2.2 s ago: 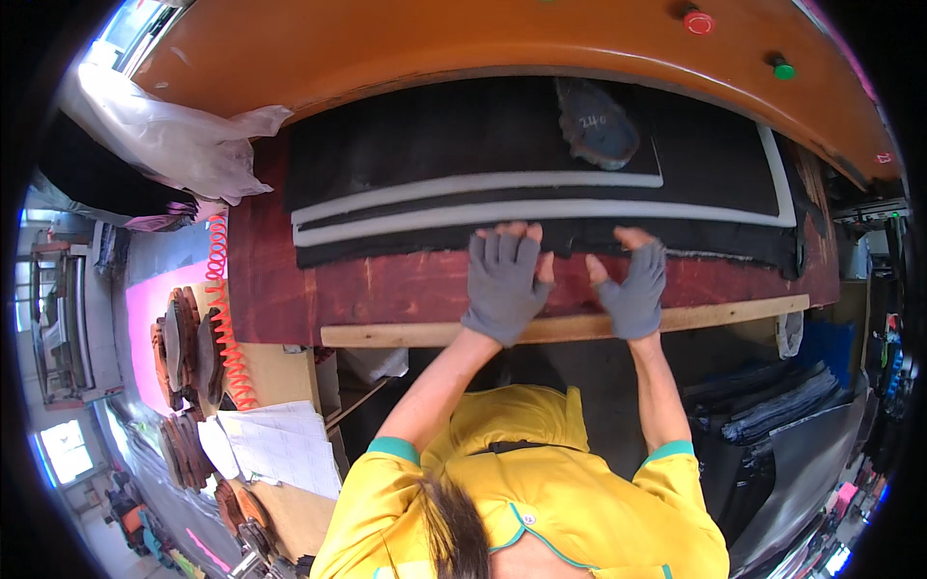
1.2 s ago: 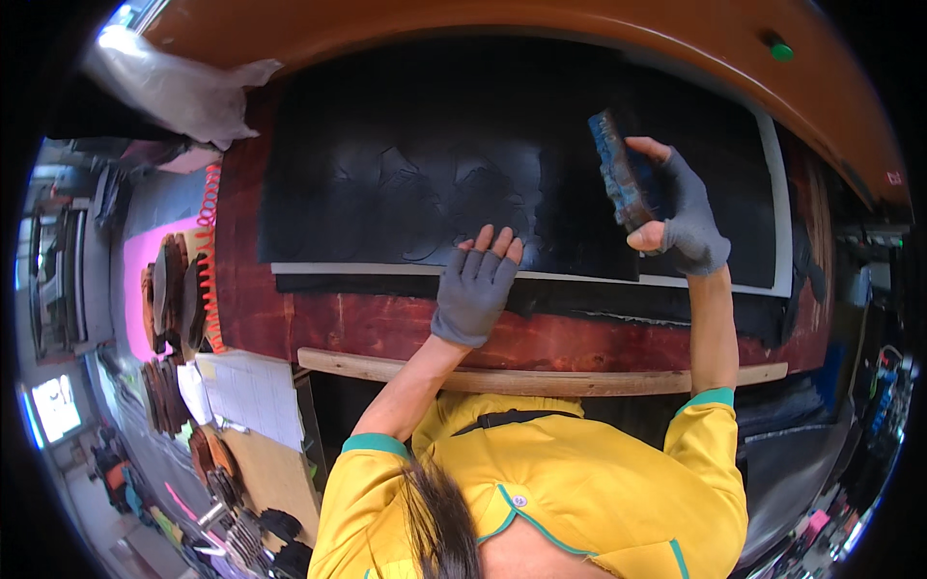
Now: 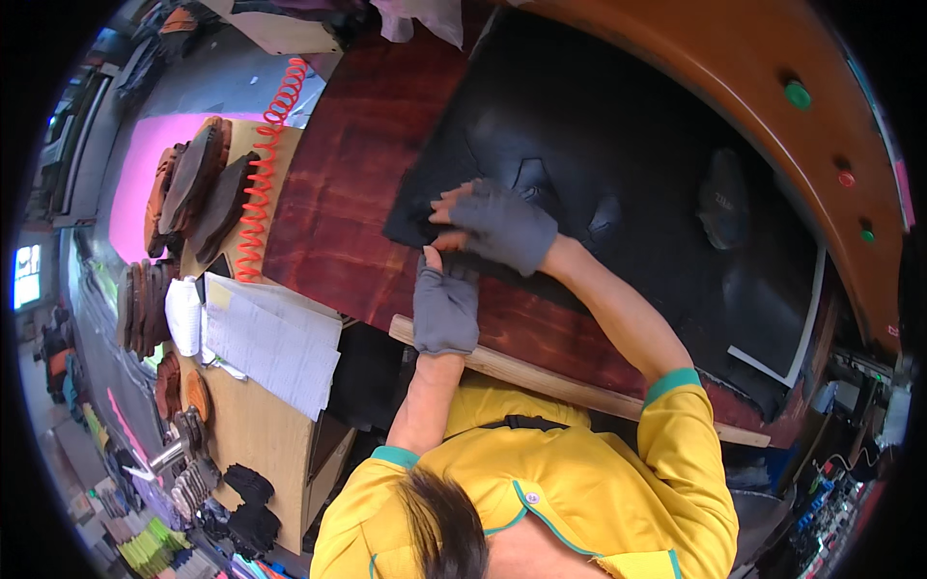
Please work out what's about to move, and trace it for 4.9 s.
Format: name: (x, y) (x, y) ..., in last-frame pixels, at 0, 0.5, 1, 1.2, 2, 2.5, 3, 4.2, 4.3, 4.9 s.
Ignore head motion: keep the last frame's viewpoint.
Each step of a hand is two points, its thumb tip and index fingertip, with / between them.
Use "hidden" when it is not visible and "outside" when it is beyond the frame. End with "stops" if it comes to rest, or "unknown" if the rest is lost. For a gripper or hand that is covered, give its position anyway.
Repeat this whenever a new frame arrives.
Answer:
large black material sheet: (587, 181) (585, 178) (597, 177) (598, 176) (602, 174) (601, 175) (606, 174) (604, 167) stops
stack of black cut pieces: (449, 188) (591, 162) (515, 219) (510, 217) (594, 246) (719, 193) (660, 278) (788, 267) (805, 282) (686, 259)
left hand: (421, 250)/(446, 236) (457, 256)/(475, 247) (477, 248)/(491, 235) (472, 248)/(493, 241) (585, 295)/(585, 275) (626, 323)/(620, 312) (639, 334)/(638, 309) (663, 348)/(664, 333) (668, 361)/(662, 344) (662, 283)/(657, 252)
right hand: (444, 241)/(436, 209) (606, 187)/(606, 158) (528, 253)/(523, 223) (515, 258)/(511, 234) (600, 280)/(592, 245) (728, 203)/(736, 196) (649, 329)/(652, 295) (795, 275)/(787, 268) (815, 295)/(801, 285) (676, 327)/(725, 289)

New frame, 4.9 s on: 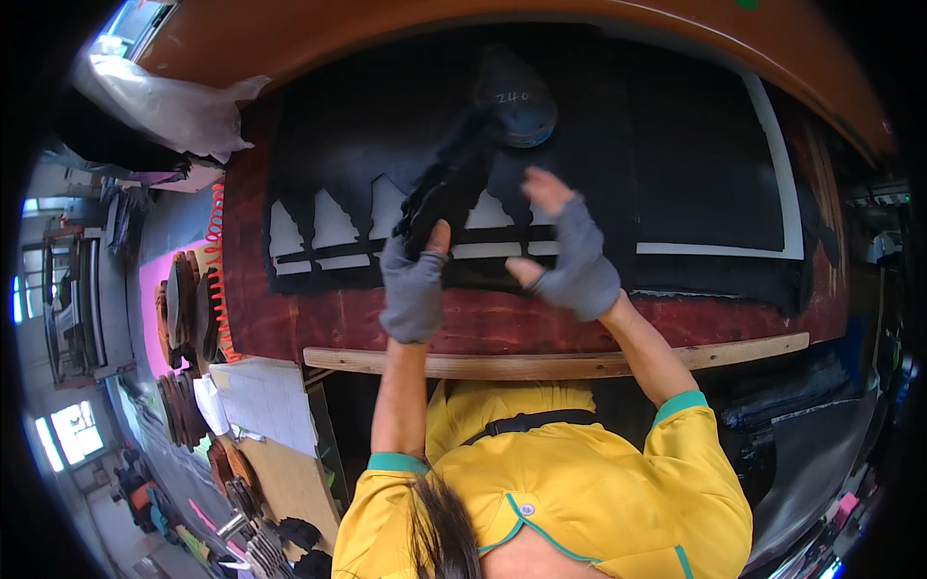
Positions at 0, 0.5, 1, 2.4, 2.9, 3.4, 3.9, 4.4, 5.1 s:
blue metal cutting die marked 240: (516, 98) (516, 98) (516, 98) (517, 92) (512, 88) (514, 117) (309, 187) (310, 187) (306, 112)
large black material sheet: (427, 145) (427, 145) (427, 145) (427, 145) (427, 145) (434, 163) (405, 179) (357, 80) (357, 80)
red sliding board with wooden handle: (521, 321) (521, 321) (521, 321) (521, 321) (521, 321) (521, 321) (521, 321) (521, 321) (494, 256)
stack of black cut pieces: (446, 185) (484, 208) (459, 274) (255, 276) (246, 280) stops
left hand: (445, 224)/(437, 197) (460, 237)/(456, 201) (453, 290)/(458, 250) (254, 288)/(256, 288) (273, 282)/(251, 289) (289, 271)/(275, 262) (302, 254)/(299, 239) (320, 241)/(307, 215) (318, 163)/(306, 144)
right hand: (510, 258)/(527, 183) (530, 149)/(522, 144) (504, 385)/(417, 250) (492, 86)/(542, 41) (508, 124)/(534, 60) (534, 159)/(532, 76) (337, 179)/(298, 214) (343, 256)/(343, 202) (329, 162)/(332, 115)

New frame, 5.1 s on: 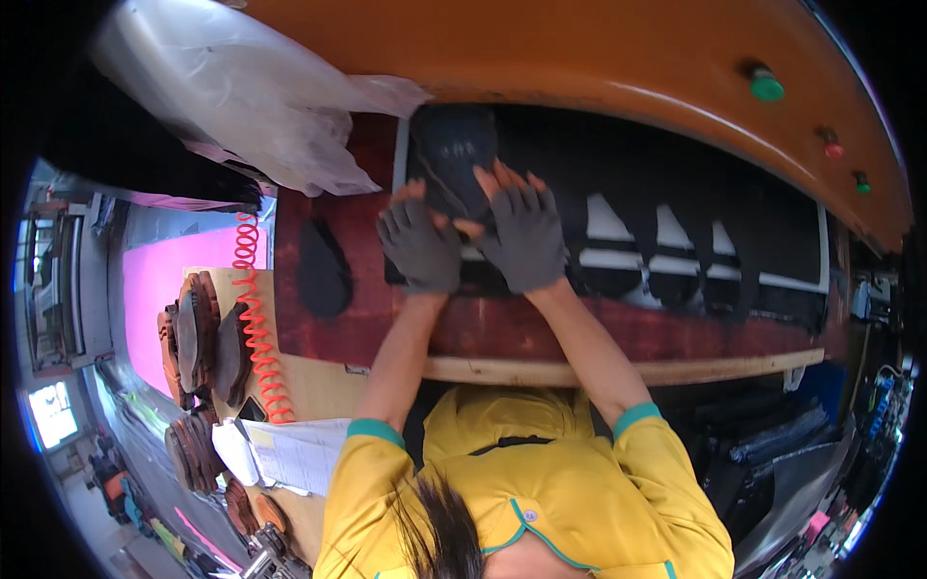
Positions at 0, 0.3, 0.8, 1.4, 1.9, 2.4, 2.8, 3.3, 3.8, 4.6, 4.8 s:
blue metal cutting die marked 240: (456, 153) (471, 129) hidden hidden (452, 165) (534, 212) (550, 233) (540, 165) (538, 152) (533, 134) (532, 130)
red sliding board with wooden handle: (594, 330) (581, 276) (586, 228) (590, 227) (570, 400) (570, 400) (570, 400) (590, 338) (630, 245) (625, 230) (617, 262)
left hand: (435, 212)/(419, 182) (500, 276)/(490, 253) (532, 246)/(519, 243) (531, 252)/(520, 254) (483, 228)/(409, 186) (482, 299)/(418, 262) (499, 316)/(507, 275) (496, 243)/(503, 210) (560, 266)/(557, 241) (554, 262)/(543, 266) (556, 302)/(542, 306)
right hand: (461, 220)/(484, 164) (586, 185)/(681, 141) (600, 247)/(637, 194) (564, 257)/(578, 258) (459, 230)/(493, 158) (539, 247)/(526, 150) (536, 296)/(577, 226) (532, 232)/(575, 173) (682, 108)/(788, 100) (580, 262)/(595, 267) (579, 302)/(594, 306)

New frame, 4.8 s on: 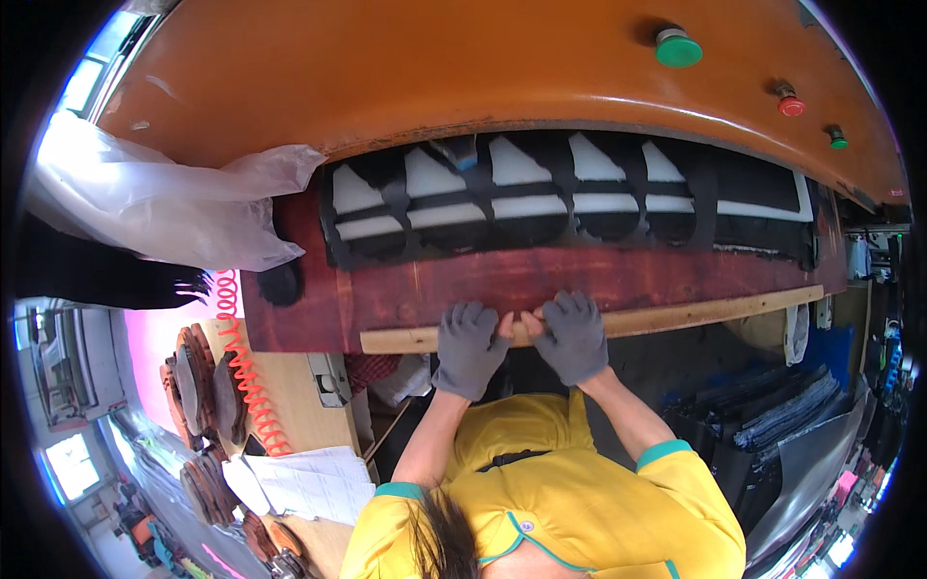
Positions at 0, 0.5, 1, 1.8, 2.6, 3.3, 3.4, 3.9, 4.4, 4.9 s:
blue metal cutting die marked 240: (458, 151) (442, 213) (547, 226) (542, 176) (547, 157) (551, 137) (551, 137) (520, 210) (629, 244) (621, 229)
red sliding board with wooden handle: (558, 275) (555, 394) (555, 394) (550, 349) (580, 231) (587, 252) (584, 274) (590, 406) stops
left hand: (506, 320)/(492, 327) (489, 293)/(415, 252) (485, 312)/(433, 281) (505, 259)/(497, 226) (543, 266)/(534, 249) (545, 294)/(534, 300) (548, 317)/(535, 323) (489, 280)/(470, 264) (499, 321)/(485, 304) (505, 302)/(501, 288)
right hand: (529, 318)/(545, 319) (440, 249)/(445, 173) (526, 274)/(546, 170) (538, 223)/(569, 189) (577, 254)/(601, 213) (572, 284)/(585, 288) (573, 309)/(587, 311) (514, 256)/(521, 175) (618, 282)/(639, 196) (607, 281)/(648, 248)

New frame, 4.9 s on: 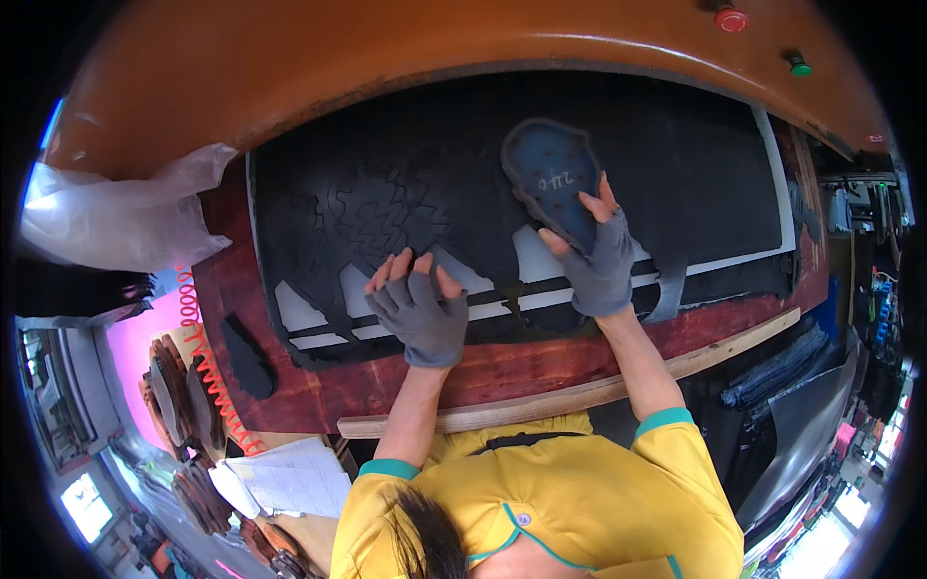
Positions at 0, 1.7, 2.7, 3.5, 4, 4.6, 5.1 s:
blue metal cutting die marked 240: (553, 179) (527, 93) (538, 168) (601, 184) (596, 140) (594, 93) (594, 93)
red sliding board with wooden handle: (539, 368) (544, 230) (572, 359) (572, 359) (572, 323) (559, 206) (541, 189)
left hand: (434, 270)/(427, 255) (489, 263)/(475, 281) (471, 255)/(444, 233) (507, 273)/(484, 244) (506, 217)/(482, 192) outside (472, 226)/(446, 195)
right hand: (545, 237)/(584, 196) (537, 262)/(554, 265) (554, 224)/(561, 134) (591, 238)/(640, 199) (590, 184)/(636, 153) (573, 232)/(586, 223) (572, 202)/(581, 199)

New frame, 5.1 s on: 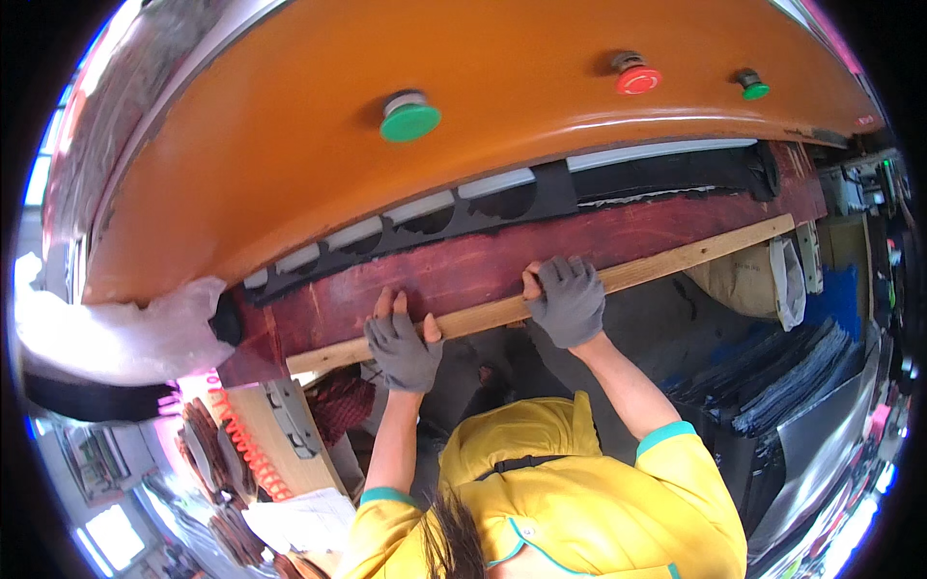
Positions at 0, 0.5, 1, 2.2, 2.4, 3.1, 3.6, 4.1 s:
blue metal cutting die marked 240: (537, 158) (537, 158) (537, 158) (655, 379) (599, 313) (540, 288) stops
large black material sheet: (420, 224) (420, 224) (420, 224) (447, 353) (433, 362) (419, 336) (406, 348) (424, 327)
red sliding board with wooden handle: (500, 265) (458, 272) (486, 354) (460, 464) stops
stack of black cut pieces: hidden hidden hidden hidden hidden hidden (293, 336) (366, 417)
left hand: (434, 314)/(404, 290) (437, 314)/(422, 311) (475, 398)/(457, 386) (544, 509)/(527, 489) (513, 494)/(497, 480) (357, 461)/(336, 448) (376, 459)/(354, 453) (415, 458)/(397, 440)
right hand: (530, 276)/(539, 272) (537, 274)/(547, 273) (565, 326)/(589, 297) (658, 420)/(642, 324) (596, 362)/(600, 264) (429, 404)/(411, 404) (287, 307)/(288, 313) (404, 460)/(382, 447)

